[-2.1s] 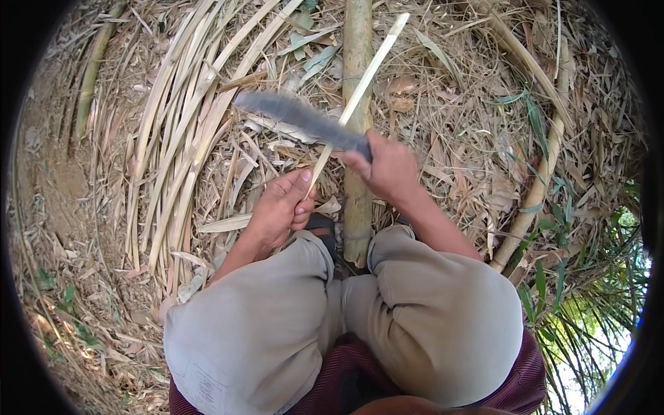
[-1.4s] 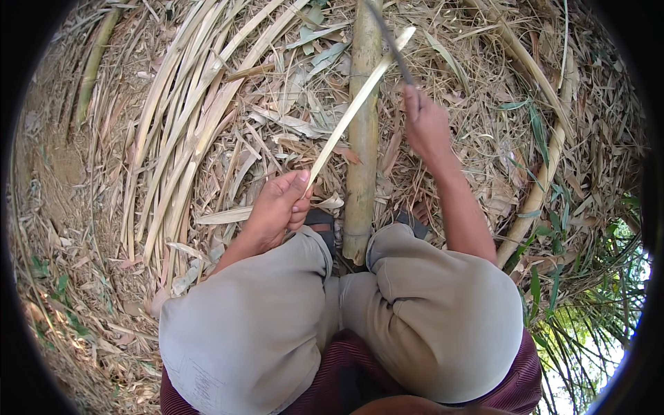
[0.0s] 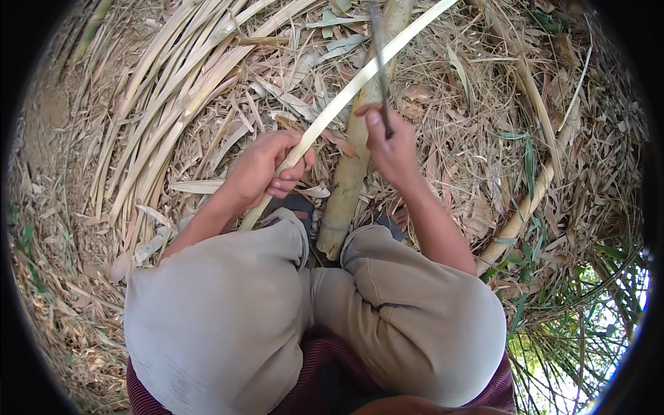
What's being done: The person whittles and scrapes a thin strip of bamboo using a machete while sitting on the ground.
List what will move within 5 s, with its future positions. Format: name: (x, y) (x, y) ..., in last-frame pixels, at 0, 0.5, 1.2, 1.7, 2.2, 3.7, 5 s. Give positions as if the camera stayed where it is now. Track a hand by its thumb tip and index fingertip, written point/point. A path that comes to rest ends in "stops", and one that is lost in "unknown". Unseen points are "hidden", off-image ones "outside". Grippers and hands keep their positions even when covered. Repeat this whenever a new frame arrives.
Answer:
machete with wooden handle: (382, 78) (397, 82) (301, 143) (297, 129) (324, 121) (411, 61) (413, 51)
thin pale bamboo strip: (334, 109) (331, 117) (326, 116) (329, 113) (343, 102) (358, 95) (364, 86)
left hand: (300, 133)/(306, 160) (306, 124)/(322, 145) (304, 140)/(306, 144) (307, 147)/(310, 156) (313, 140)/(313, 155) (303, 149)/(288, 182) (295, 157)/(279, 190)
right hand: (368, 110)/(360, 111) (346, 112)/(346, 112) (322, 172)/(345, 141) (318, 160)/(356, 144) (344, 140)/(384, 125) (423, 90)/(438, 104) (435, 80)/(433, 94)

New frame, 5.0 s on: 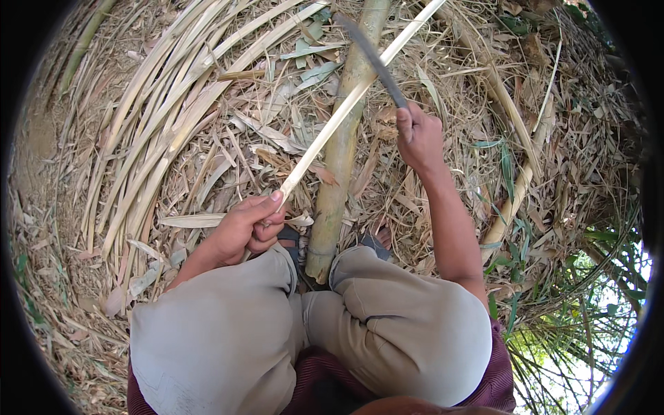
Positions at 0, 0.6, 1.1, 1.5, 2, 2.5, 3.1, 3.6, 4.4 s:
machete with wooden handle: (383, 75) (522, 91) (393, 47) (463, 62) (396, 64) (320, 123) (406, 53) (406, 117) (375, 54)
thin pale bamboo strip: (337, 117) (324, 100) (343, 114) (345, 106) (333, 108) (328, 99) (327, 113) (318, 106) (323, 117)
left hand: (278, 191)/(265, 223) (256, 202)/(247, 232) (260, 207)/(247, 241) (266, 201)/(254, 234) (289, 156)/(292, 166) (289, 150)/(287, 177) (278, 167)/(275, 195) (278, 157)/(277, 184) (277, 167)/(270, 199)
right hand: (405, 102)/(405, 115) (530, 82)/(511, 99) (416, 79)/(424, 90) (457, 70)/(428, 87) (350, 88)/(352, 99) (338, 139)/(371, 123) (399, 83)/(409, 101) (380, 144)/(372, 151) (374, 99)/(395, 104)

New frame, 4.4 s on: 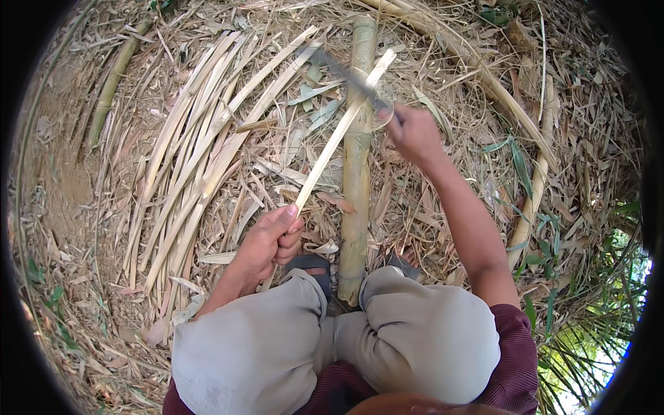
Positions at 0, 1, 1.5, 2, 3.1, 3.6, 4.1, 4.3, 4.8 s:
machete with wooden handle: (363, 88) (413, 92) (379, 175) (377, 116) (296, 213) (311, 211) (373, 147) (303, 218) (317, 214)
thin pale bamboo strip: (325, 156) (316, 153) (313, 156) (322, 183) (313, 191) (317, 190) (321, 189) (319, 191) (326, 190)
left hand: (292, 204)/(290, 232) (290, 202)/(292, 227) (289, 188)/(305, 206) (307, 192)/(325, 208) (302, 217)/(302, 235) (308, 220)/(305, 239) (305, 217)/(313, 233) (307, 212)/(314, 227) (315, 221)/(310, 240)
right hand: (369, 130)/(392, 130) (412, 115)/(416, 145) (367, 195)/(364, 214) (340, 150)/(344, 151) (317, 232)/(330, 205) (326, 225)/(343, 199) (383, 175)/(394, 188) (330, 233)/(350, 220) (337, 225)/(360, 199)

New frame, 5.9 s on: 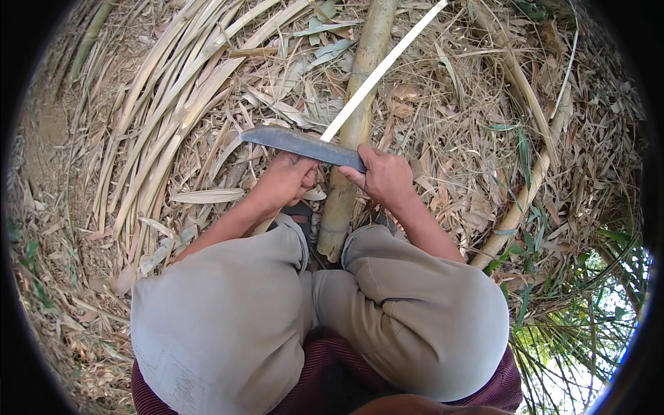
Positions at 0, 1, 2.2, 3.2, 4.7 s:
machete with wooden handle: (327, 153) (409, 75) (75, 223) hidden hidden
left hand: (315, 154)/(309, 173) (283, 173)/(277, 192) (101, 328)/(131, 341) (50, 164)/(80, 197) (41, 276)/(71, 300)
right hand: (341, 170)/(367, 161) (419, 93)/(430, 115) (124, 295)/(271, 56) unknown

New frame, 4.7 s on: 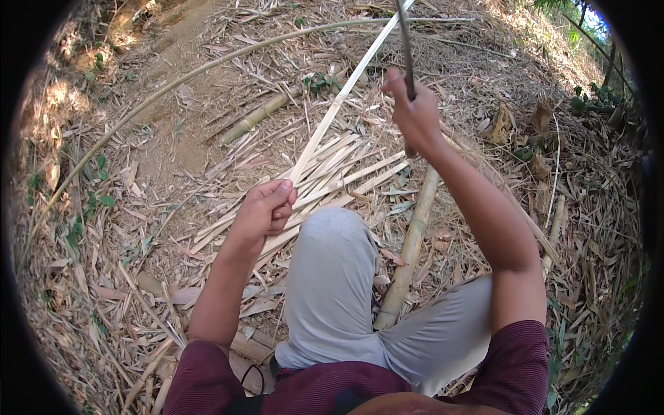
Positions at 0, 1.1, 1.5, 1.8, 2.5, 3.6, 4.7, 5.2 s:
machete with wooden handle: (409, 67) (411, 49) (389, 78) (453, 68) (562, 167) (383, 122) (453, 104) (456, 109)
thin pale bamboo strip: (314, 142) (331, 162) (333, 164) (350, 184) (228, 89) hidden (429, 108) (379, 120)
left hand: (286, 183)/(288, 204) (312, 185)/(311, 215) (304, 205)/(299, 234) (303, 231)/(296, 259) (194, 196)/(195, 229) unknown
right hand: (386, 76)/(384, 96) (410, 86)/(427, 103) (417, 97)/(430, 116) (462, 93)/(471, 119) (554, 169)/(544, 190) (380, 128)/(380, 155) (427, 104)/(430, 115) (438, 112)/(438, 117)

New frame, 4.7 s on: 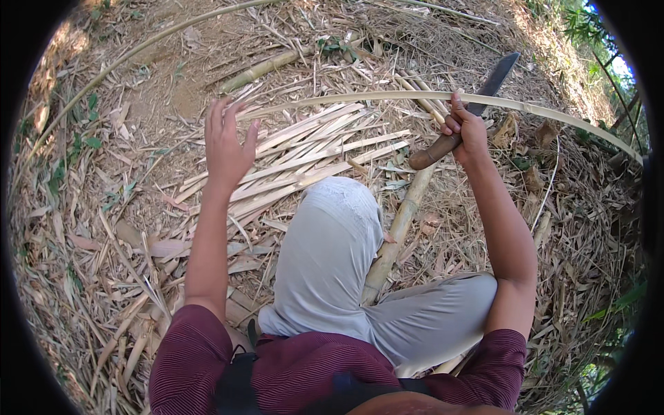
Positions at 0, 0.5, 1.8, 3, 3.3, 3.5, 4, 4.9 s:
machete with wooden handle: (480, 101) (481, 106) (384, 195) (383, 197) (389, 202) (388, 195) (387, 202) (393, 209)
thin pale bamboo strip: (456, 98) (406, 96) (400, 174) (401, 181) (405, 185) (403, 186) (398, 192) (393, 191)
left hand: (254, 122)/(241, 102) (263, 109)/(250, 99) (389, 179)/(387, 186) (379, 199)/(376, 202) (379, 200)/(376, 204) (378, 197)/(376, 203) (367, 217)/(359, 221) (362, 219)/(355, 229)
right hand: (455, 93)/(455, 105) (463, 104)/(461, 108) (389, 211)/(398, 216) (388, 208)/(408, 201) (392, 212)/(413, 206) (391, 209)/(403, 218) (388, 216)/(392, 223) (408, 224)/(410, 218)

